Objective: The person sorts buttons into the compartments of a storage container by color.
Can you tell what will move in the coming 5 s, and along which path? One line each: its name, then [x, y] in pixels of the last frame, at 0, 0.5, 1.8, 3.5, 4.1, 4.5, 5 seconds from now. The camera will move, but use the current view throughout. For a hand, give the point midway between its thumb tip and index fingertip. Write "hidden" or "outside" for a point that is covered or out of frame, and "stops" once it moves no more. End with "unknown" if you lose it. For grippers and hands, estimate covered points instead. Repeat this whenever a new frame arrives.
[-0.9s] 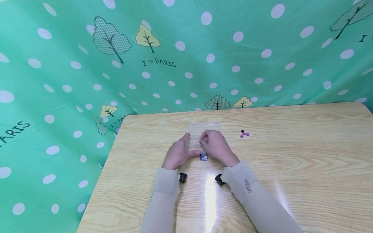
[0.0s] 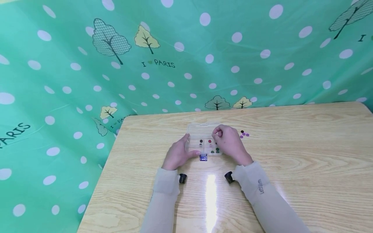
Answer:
right hand: [212, 135] [218, 133] [236, 130] [241, 132] stops

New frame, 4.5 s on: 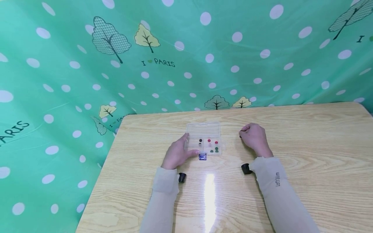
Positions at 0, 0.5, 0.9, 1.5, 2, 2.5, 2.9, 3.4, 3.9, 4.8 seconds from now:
right hand: [241, 133] [240, 132] [241, 131] [239, 131] [234, 132] [226, 133] [222, 134] [216, 135] [210, 138] [198, 140]

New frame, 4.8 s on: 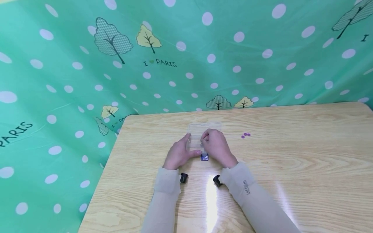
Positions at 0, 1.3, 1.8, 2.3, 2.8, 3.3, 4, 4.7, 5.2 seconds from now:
right hand: [200, 140] [194, 141] [199, 138] [210, 136] [219, 134] [230, 134] [242, 134] [248, 135] [248, 134]

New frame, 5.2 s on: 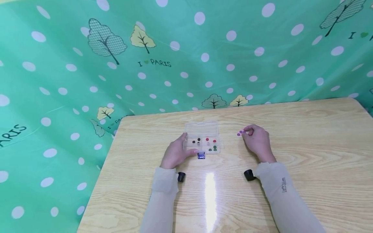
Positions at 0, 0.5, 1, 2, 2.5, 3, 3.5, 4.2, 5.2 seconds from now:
right hand: [243, 132] [244, 133] [244, 133] [244, 133] [243, 132] [241, 130] [234, 129] [221, 131] [208, 136]

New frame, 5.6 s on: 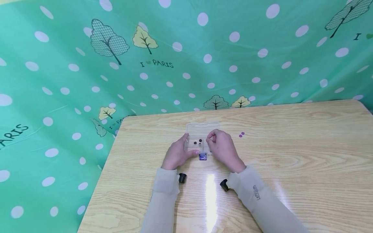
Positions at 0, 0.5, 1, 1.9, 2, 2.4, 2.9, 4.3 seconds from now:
right hand: [206, 140] [202, 143] [200, 145] [197, 147] [197, 147] [198, 146] [203, 143] [224, 136]

